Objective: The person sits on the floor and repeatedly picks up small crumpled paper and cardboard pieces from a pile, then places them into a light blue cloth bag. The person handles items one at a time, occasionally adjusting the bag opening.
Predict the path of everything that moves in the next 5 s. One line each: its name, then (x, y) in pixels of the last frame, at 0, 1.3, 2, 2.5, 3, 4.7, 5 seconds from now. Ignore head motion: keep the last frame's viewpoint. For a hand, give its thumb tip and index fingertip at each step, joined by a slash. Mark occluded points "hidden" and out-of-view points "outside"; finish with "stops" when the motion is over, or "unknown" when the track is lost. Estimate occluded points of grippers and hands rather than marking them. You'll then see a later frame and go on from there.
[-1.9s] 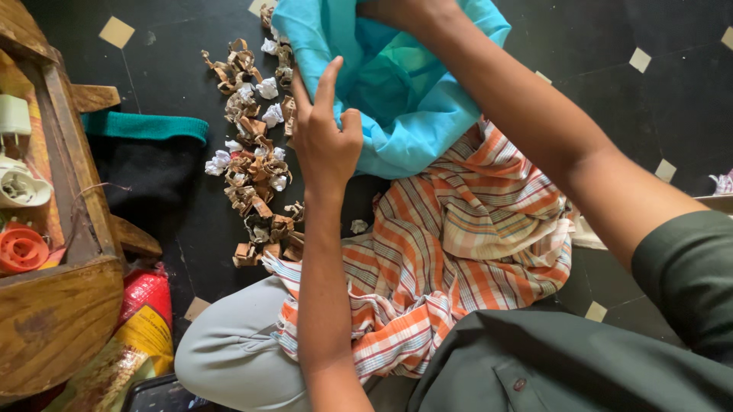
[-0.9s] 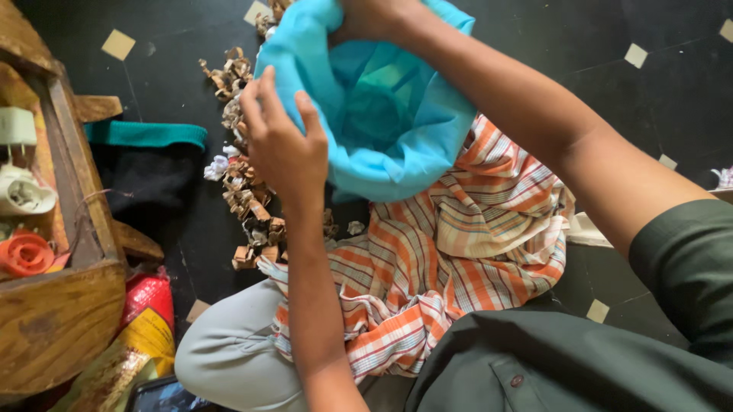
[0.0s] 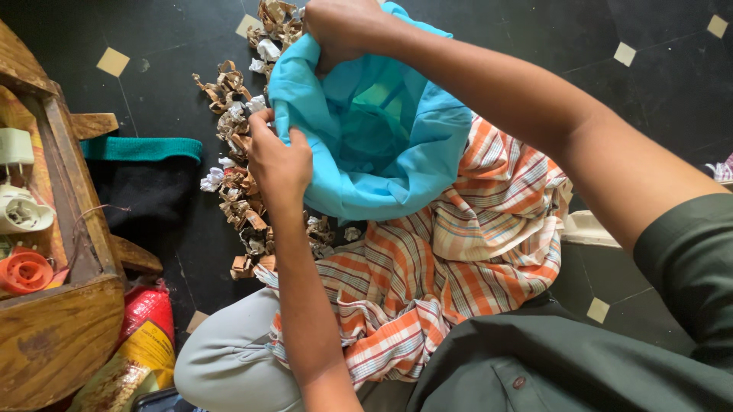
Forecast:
left hand: (295, 128)/(273, 114) (294, 119)/(259, 96) (291, 124)/(264, 103) (293, 121)/(268, 112) (290, 122)/(267, 116) (289, 115)/(264, 106) (294, 112)/(262, 111)
right hand: (324, 78)/(325, 45) (351, 70)/(352, 38) (329, 79)/(332, 26) (326, 73)/(331, 33) (304, 103)/(269, 53) unknown

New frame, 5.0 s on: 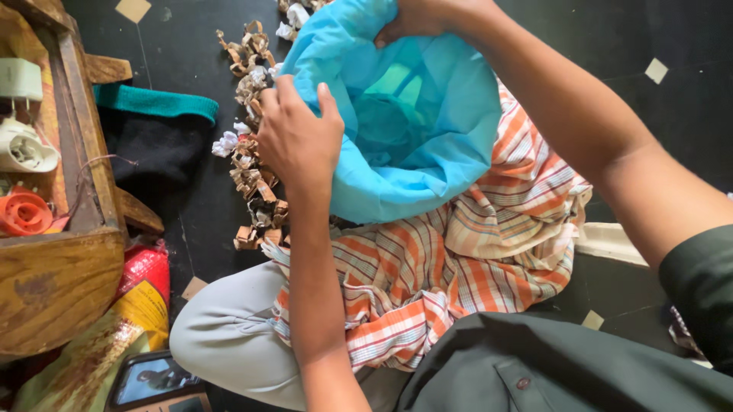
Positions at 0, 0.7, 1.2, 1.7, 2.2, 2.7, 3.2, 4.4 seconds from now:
light blue cloth bag: (393, 112) (370, 156) (365, 162) (361, 157) (356, 163) (349, 162) (357, 158) (366, 153)
left hand: (322, 87)/(288, 82) (297, 90)/(258, 65) (278, 106)/(247, 112) (291, 102)/(254, 105) (293, 101)/(256, 78) (277, 119)/(255, 117) (281, 120)/(267, 120) (307, 109)/(233, 68)
right hand: (373, 48)/(378, 13) (310, 90)/(290, 62) (298, 99)/(258, 36) (332, 85)/(342, 55) (315, 94)/(312, 61) (302, 103)/(296, 54) (348, 77)/(356, 33) (324, 79)/(325, 35)

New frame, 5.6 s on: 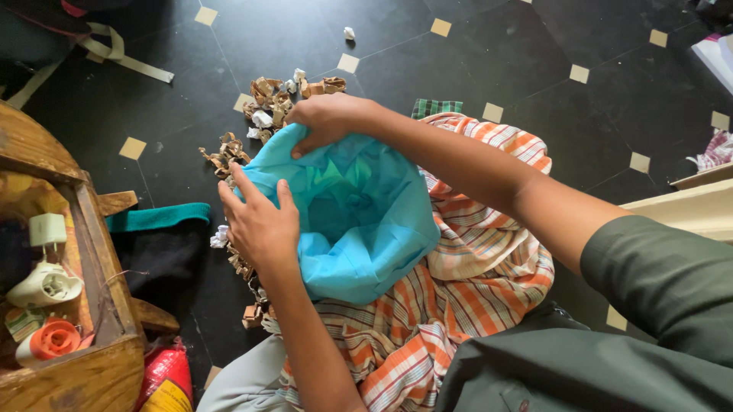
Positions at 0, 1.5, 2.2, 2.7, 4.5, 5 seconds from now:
light blue cloth bag: (341, 208) (349, 194) (354, 197) (346, 192) (424, 83) (410, 75)
left hand: (283, 182)/(229, 163) (285, 166)/(234, 154) (282, 168)/(234, 156) (263, 178)/(234, 159) (232, 191)/(215, 189) (231, 191)/(213, 190)
right hand: (297, 158)/(295, 133) (294, 161)/(286, 134) (296, 162)/(290, 136) (352, 121)/(351, 86) (492, 45)/(489, 58) unknown

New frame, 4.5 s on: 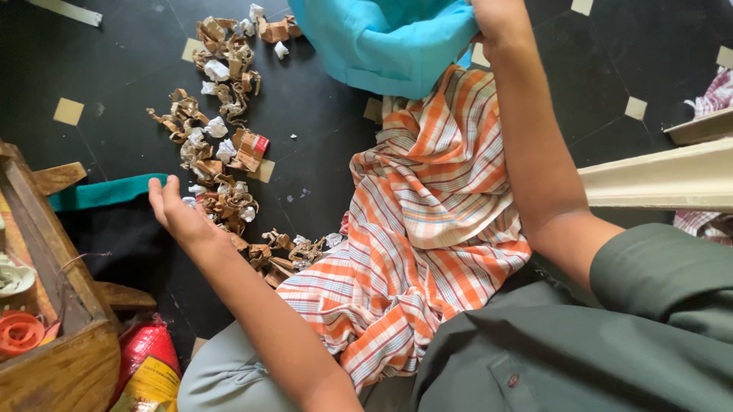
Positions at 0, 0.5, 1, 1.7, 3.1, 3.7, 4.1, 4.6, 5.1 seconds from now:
light blue cloth bag: (387, 34) (368, 26) (345, 16) (329, 35) (292, 98) stops
brown cardboard piece with red print: (249, 149) (249, 149) (249, 149) (249, 149) (258, 159) (218, 164) (224, 171) (234, 176) (237, 171)
left hand: (170, 181)/(153, 178) (170, 181)/(152, 179) (184, 176)/(155, 178) (216, 168)/(169, 165) (227, 181)/(220, 180) (197, 154)/(207, 153) (207, 180)/(202, 172) outside outside

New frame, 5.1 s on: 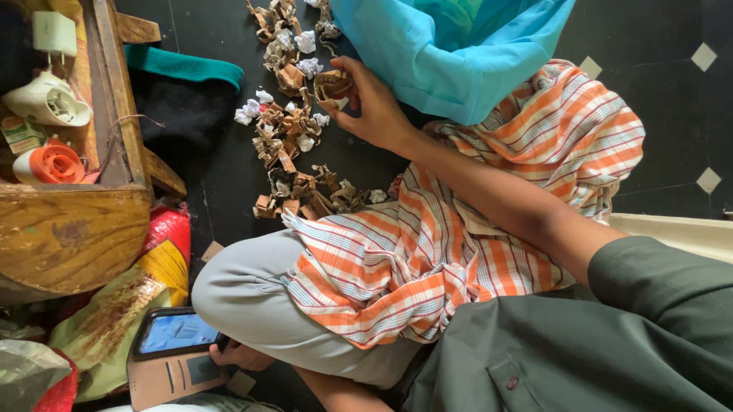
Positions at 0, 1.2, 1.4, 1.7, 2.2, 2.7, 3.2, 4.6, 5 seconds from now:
brown cardboard piece with red print: (333, 87) (327, 99) (336, 97) (348, 120) (348, 111) (353, 88) (383, 102) (380, 108) (398, 97)
left hand: (219, 349)/(222, 353) (200, 289)/(192, 268) (308, 110)/(287, 73) (328, 102)/(333, 75) (324, 101)/(334, 62) (343, 97)/(342, 84) (363, 108)/(379, 104) (355, 108)/(370, 116) (388, 112)/(382, 105)
right hand: (333, 114)/(334, 61) (340, 129)/(342, 53) (348, 136)/(352, 53) (350, 146)/(340, 86) (354, 130)/(350, 96) (357, 113)/(365, 75) (359, 137)/(345, 59) (357, 107)/(351, 106) (379, 87)/(378, 52)

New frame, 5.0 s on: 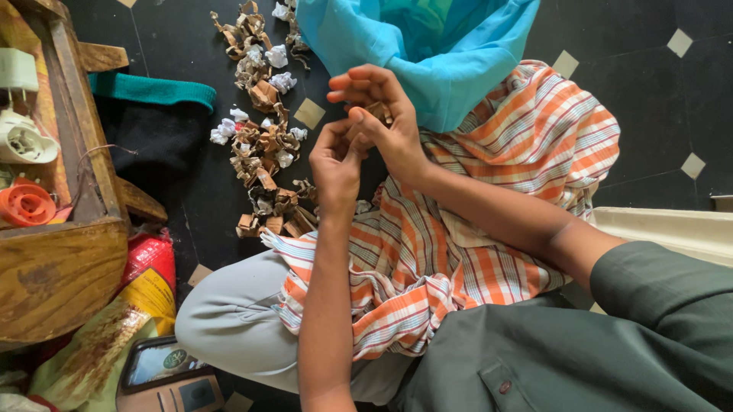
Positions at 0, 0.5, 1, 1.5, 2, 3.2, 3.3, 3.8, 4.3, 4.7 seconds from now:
brown cardboard piece with red print: (376, 116) (371, 127) (389, 109) (380, 116) (355, 124) (346, 166) hidden hidden hidden hidden
left hand: (367, 130)/(361, 123) (364, 138)/(355, 119) (369, 143)/(356, 105) (355, 130)/(349, 102) (343, 128)/(347, 108) (326, 134)/(343, 158) (338, 136)/(342, 158) (316, 137)/(345, 155) (350, 128)/(349, 152) (337, 123)/(343, 146)
right hand: (353, 111)/(350, 74) (349, 139)/(344, 138) (371, 92)/(390, 120) (355, 111)/(372, 129) (337, 161)/(341, 97) (317, 186)/(319, 120) (320, 179)/(317, 125) (334, 138)/(322, 122) (348, 112)/(336, 111) (328, 150)/(323, 101)

